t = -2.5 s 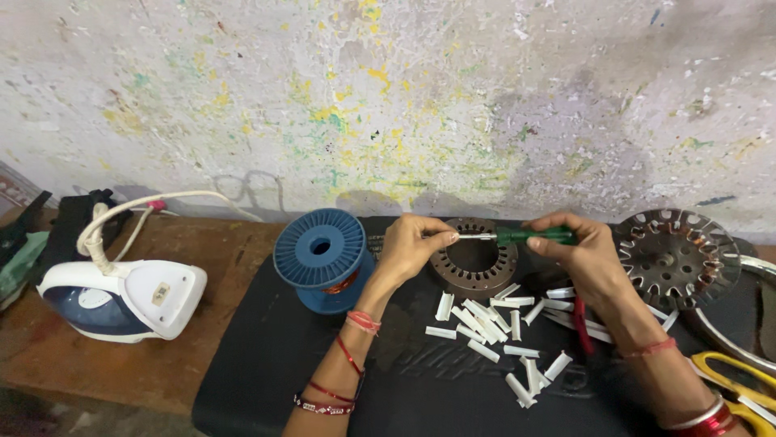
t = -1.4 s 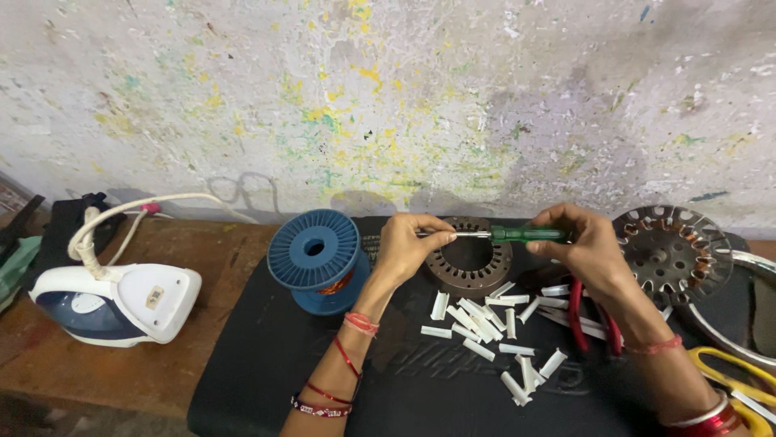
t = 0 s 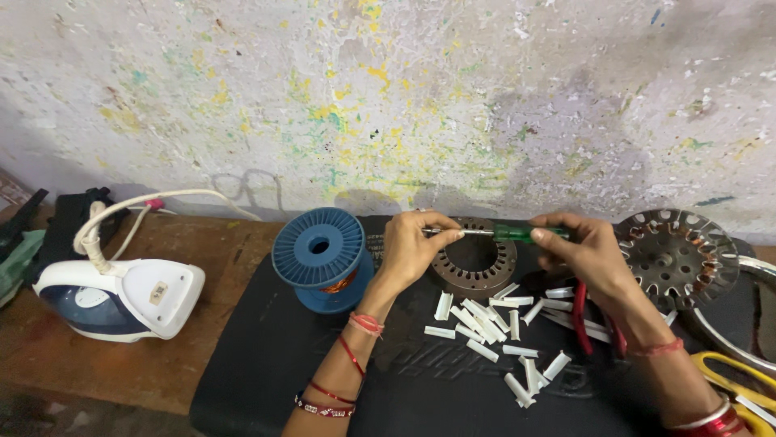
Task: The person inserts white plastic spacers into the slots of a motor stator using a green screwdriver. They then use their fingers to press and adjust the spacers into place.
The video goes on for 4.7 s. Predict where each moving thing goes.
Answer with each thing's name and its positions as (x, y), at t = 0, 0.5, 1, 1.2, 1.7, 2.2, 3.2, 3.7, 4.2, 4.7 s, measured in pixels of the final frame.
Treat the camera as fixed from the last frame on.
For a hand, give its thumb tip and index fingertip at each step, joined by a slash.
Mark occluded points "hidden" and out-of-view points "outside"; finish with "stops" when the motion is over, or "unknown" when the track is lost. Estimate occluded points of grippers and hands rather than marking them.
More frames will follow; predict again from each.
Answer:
green-handled screwdriver: (509, 233) (515, 236) (505, 248) (522, 229) (542, 225) (557, 222) (548, 231) (553, 220) (596, 201) (564, 284)
slotted metal stator ring: (474, 257) (474, 257) (474, 257) (474, 257) (474, 256) (485, 253) (498, 257) (486, 233) (490, 235) (494, 232)
left hand: (459, 234)/(455, 227) (466, 236)/(461, 230) (476, 247)/(472, 236) (451, 214)/(441, 186) (459, 252)/(430, 237) (462, 245)/(447, 225) (472, 283)/(475, 240) (461, 255)/(455, 211) (470, 259)/(460, 219) (472, 266)/(463, 224)
right hand: (537, 237)/(533, 228) (533, 242)/(529, 228) (511, 264)/(511, 244) (537, 239)/(536, 226) (529, 235)/(532, 241) (539, 228)/(537, 233) (532, 264)/(533, 238) (515, 249)/(529, 205) (588, 221)/(601, 187) (584, 299)/(564, 273)

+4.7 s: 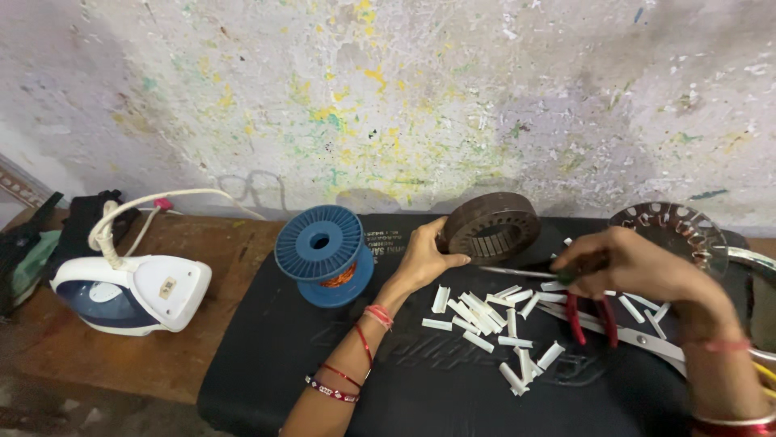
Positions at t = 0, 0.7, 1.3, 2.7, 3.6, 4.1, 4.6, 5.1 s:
green-handled screwdriver: (558, 277) (530, 266) (525, 281) (499, 292) (477, 279) (474, 268) (470, 267) (498, 298)
slotted metal stator ring: (490, 228) (475, 218) stops
left hand: (468, 261)/(459, 220) (454, 246)/(439, 216) (455, 253)/(446, 218) stops
right hand: (577, 291)/(558, 266) (542, 281)/(531, 258) (534, 292)/(526, 269) (506, 319)/(494, 280) (494, 315)/(479, 276) (492, 307)/(476, 271) (486, 305)/(471, 267) (516, 336)/(496, 287)

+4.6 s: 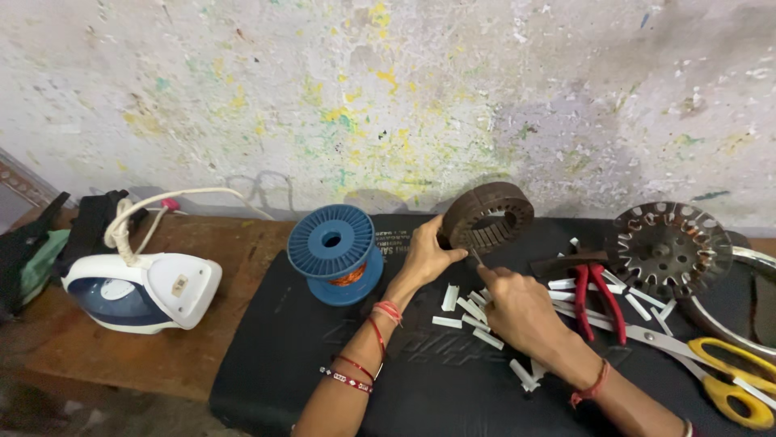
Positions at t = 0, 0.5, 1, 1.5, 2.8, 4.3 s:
green-handled screwdriver: (481, 266) (509, 296) (504, 287) (489, 269) (525, 288) hidden
left hand: (464, 252)/(458, 218) (466, 253)/(459, 219) (467, 253)/(461, 218) (467, 254)/(461, 219) (466, 252)/(458, 219) (431, 257)/(427, 258)
right hand: (498, 303)/(482, 266) (528, 333)/(507, 286) (526, 328)/(506, 282) (503, 306)/(489, 266) (541, 313)/(516, 265) (510, 234)/(521, 186)

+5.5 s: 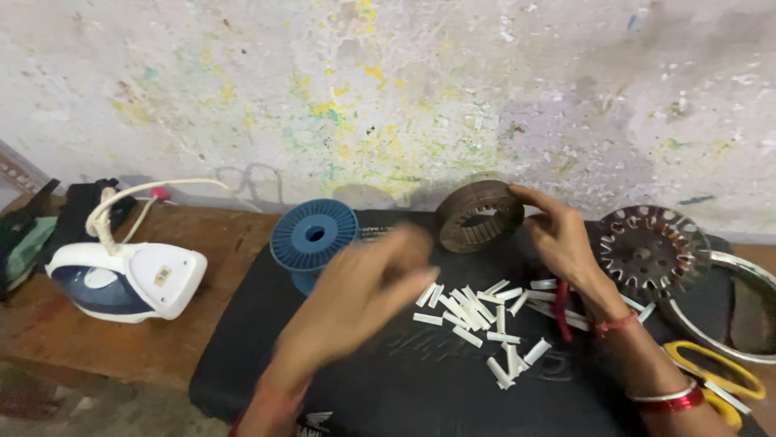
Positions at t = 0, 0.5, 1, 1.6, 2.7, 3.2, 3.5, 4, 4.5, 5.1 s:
dark brown sandpaper strip: hidden (537, 263) (521, 254) (500, 230) (486, 230) (486, 233) (480, 237) (483, 231) (485, 226) (480, 235)
left hand: (417, 286)/(407, 270) (451, 198)/(465, 206) (462, 208)/(459, 214) (466, 214)/(456, 205) (458, 250)/(458, 209) (458, 250)/(459, 208) (458, 250)/(460, 212) (459, 251)/(459, 208) (461, 252)/(462, 215) (460, 252)/(461, 220)
right hand: (531, 224)/(513, 187) (549, 280)/(541, 262) (536, 262)/(529, 256) (512, 237)/(508, 226) (489, 261)/(472, 224) (498, 272)/(484, 233) (492, 264)/(473, 232) (494, 270)/(479, 232) (490, 262)/(475, 218) (486, 265)/(471, 232)

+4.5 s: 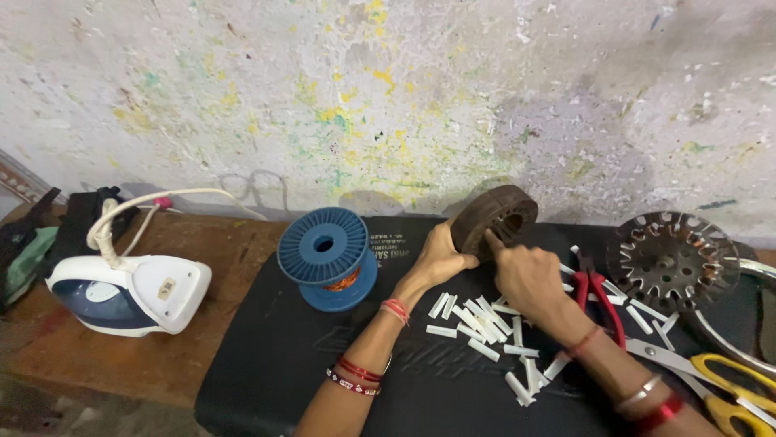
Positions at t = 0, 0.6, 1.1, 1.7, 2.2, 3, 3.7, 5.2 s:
left hand: (475, 261)/(475, 223) (474, 262)/(475, 227) (472, 261)/(474, 227) (472, 260)/(474, 228) (472, 261)/(472, 232) (473, 261)/(472, 236) (474, 261)/(471, 244) (473, 261)/(470, 243)
right hand: (505, 270)/(489, 225) (501, 274)/(484, 239) (515, 268)/(496, 238) (499, 263)/(485, 228) (492, 272)/(475, 237) (500, 274)/(482, 241) (492, 268)/(476, 236) (507, 267)/(486, 227)

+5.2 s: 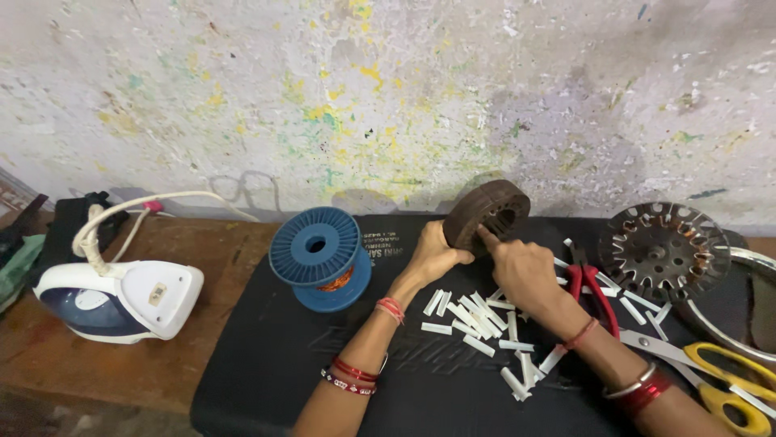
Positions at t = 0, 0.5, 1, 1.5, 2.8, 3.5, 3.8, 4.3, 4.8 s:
dark brown sandpaper strip: (493, 229) (487, 234) (492, 245) (494, 243) (495, 235) (491, 240) (492, 233) stops
left hand: (469, 258)/(466, 240) (467, 258)/(466, 240) (468, 257)/(467, 236) (469, 256)/(468, 234) (476, 257)/(465, 216) (470, 262)/(457, 220) (467, 261)/(462, 226) (462, 258)/(462, 232) (464, 260)/(461, 233)
right hand: (503, 263)/(482, 224) (500, 262)/(474, 228) (499, 272)/(484, 231) (501, 271)/(484, 237) (505, 265)/(489, 228) (492, 271)/(483, 240) (480, 258)/(479, 237) (476, 255)/(476, 234) (483, 257)/(476, 226)

